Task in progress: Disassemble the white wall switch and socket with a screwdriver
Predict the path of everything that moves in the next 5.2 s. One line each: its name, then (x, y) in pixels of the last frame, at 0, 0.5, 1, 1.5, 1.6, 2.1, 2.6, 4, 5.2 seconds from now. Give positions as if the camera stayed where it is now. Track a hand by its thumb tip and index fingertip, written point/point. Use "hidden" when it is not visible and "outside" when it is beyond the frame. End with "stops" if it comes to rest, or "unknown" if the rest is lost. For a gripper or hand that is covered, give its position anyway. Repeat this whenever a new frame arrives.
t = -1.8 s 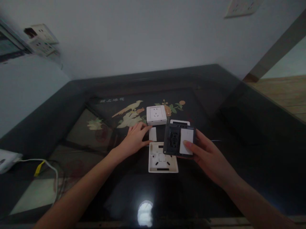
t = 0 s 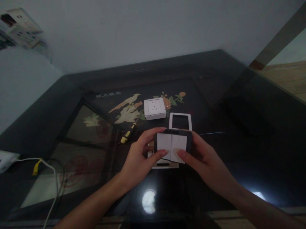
dark gray switch module: (173, 147) (170, 151) (121, 120) (109, 121) (109, 120) (103, 117) (105, 122) (108, 116) (108, 116)
white switch rocker cover: (164, 146) (161, 151) (115, 120) (103, 120) (103, 120) (99, 117) hidden hidden hidden
white open mounting box: (163, 163) (163, 163) (163, 163) (150, 157) (141, 159) (94, 161) (90, 158) (95, 141) (95, 141)
white square cover frame: (181, 122) (181, 122) (181, 122) (181, 122) (181, 122) (181, 122) (181, 122) (131, 147) (126, 140)
white square cover frame: (155, 107) (155, 107) (155, 107) (155, 107) (155, 107) (155, 107) (155, 107) (155, 107) (163, 107)
yellow and black screwdriver: (129, 133) (129, 133) (129, 133) (129, 133) (129, 133) (129, 133) (129, 133) (124, 133) (155, 142)
left hand: (167, 150)/(163, 127) (166, 151)/(164, 139) (117, 117)/(112, 105) (106, 119)/(101, 112) (106, 119)/(99, 111) (99, 118)/(97, 110) (107, 124)/(111, 118) (125, 125)/(127, 120) (157, 150)/(161, 142)
right hand: (176, 150)/(173, 137) (174, 157)/(170, 142) (173, 157)/(169, 136) (160, 172)/(148, 148) (152, 177)/(139, 150) (101, 175)/(100, 152) (105, 170)/(101, 146) (136, 147)/(130, 129) (164, 117)/(160, 102)

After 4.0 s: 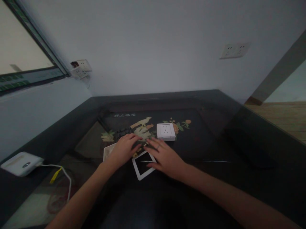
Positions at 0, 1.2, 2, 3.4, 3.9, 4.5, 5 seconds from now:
white square cover frame: (144, 164) (139, 156) stops
white square cover frame: (166, 130) (172, 131) (115, 133) stops
white socket with back box: (166, 132) (166, 132) (166, 132) (166, 132) (171, 146) stops
yellow and black screwdriver: (140, 150) (166, 162) (160, 178) (176, 187) (189, 176) (190, 122) (190, 123)
left hand: (140, 143)/(142, 139) (166, 171)/(170, 163) (165, 167)/(163, 165) (171, 175)/(173, 176) (170, 154)/(169, 140) (169, 157)/(171, 143) (169, 157)/(171, 143)
right hand: (148, 164)/(145, 147) (173, 140)/(169, 127) (115, 134)/(115, 129) (185, 175)/(171, 170) (191, 174)/(184, 171) (186, 128)/(190, 114) (186, 128)/(189, 115)

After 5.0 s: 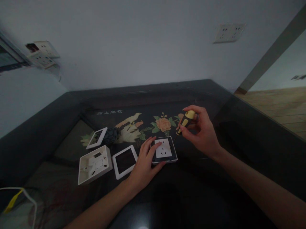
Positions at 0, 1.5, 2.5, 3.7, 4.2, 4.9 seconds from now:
yellow and black screwdriver: (185, 123) (173, 126) (173, 126) stops
right hand: (180, 128)/(184, 112) (171, 122)/(159, 116) (172, 124)/(160, 115) (171, 121)/(163, 115) (173, 121)/(162, 113) (168, 122)/(162, 119)

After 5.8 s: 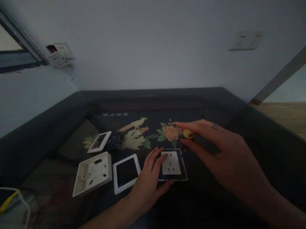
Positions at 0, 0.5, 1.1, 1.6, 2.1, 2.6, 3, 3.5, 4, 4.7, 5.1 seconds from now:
right hand: (186, 137)/(174, 127) (187, 137)/(176, 126) (184, 136)/(179, 130) (185, 135)/(178, 126) (185, 137)/(175, 125) (189, 137)/(175, 124) (185, 134)/(177, 123) (187, 136)/(173, 123) (185, 140)/(175, 131) (186, 136)/(176, 123) (183, 136)/(178, 124)

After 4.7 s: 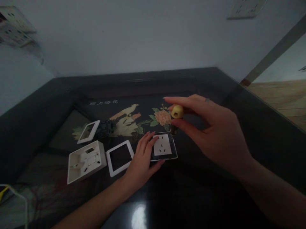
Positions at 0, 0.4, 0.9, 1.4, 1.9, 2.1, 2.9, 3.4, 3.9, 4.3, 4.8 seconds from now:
white socket with back box: (163, 146) (162, 146) (164, 147) (164, 154) (161, 149) stops
yellow and black screwdriver: (175, 119) (176, 120) (176, 118) (149, 125) (119, 123) (129, 125) (134, 125) (144, 129) (145, 120) (146, 128) (144, 127)
left hand: (160, 158)/(159, 138) (160, 158)/(159, 138) (160, 159)/(161, 139) (153, 127)/(147, 107) (121, 114)/(119, 103) (131, 118)/(130, 109) (136, 120)/(136, 110) (142, 129)/(155, 112) (151, 121)/(155, 109) (152, 125)/(154, 117) (151, 123)/(151, 116)
right hand: (174, 118)/(163, 105) (172, 119)/(166, 107) (176, 120)/(161, 100) (157, 132)/(150, 120) (162, 164)/(149, 131) (161, 160)/(149, 133) (161, 160)/(149, 134) (161, 159)/(148, 135) (162, 163)/(150, 133) (168, 159)/(157, 135) (167, 158)/(157, 133)

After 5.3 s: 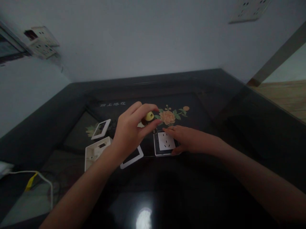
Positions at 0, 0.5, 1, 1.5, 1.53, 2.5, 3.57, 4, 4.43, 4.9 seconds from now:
left hand: (157, 117)/(158, 111) (154, 118)/(157, 104) (156, 120)/(163, 107) (156, 121)/(164, 102) (155, 122)/(165, 100) (153, 119)/(160, 102) (156, 125)/(166, 107) (150, 122)/(158, 101) (153, 129)/(164, 105) (152, 131)/(163, 106)

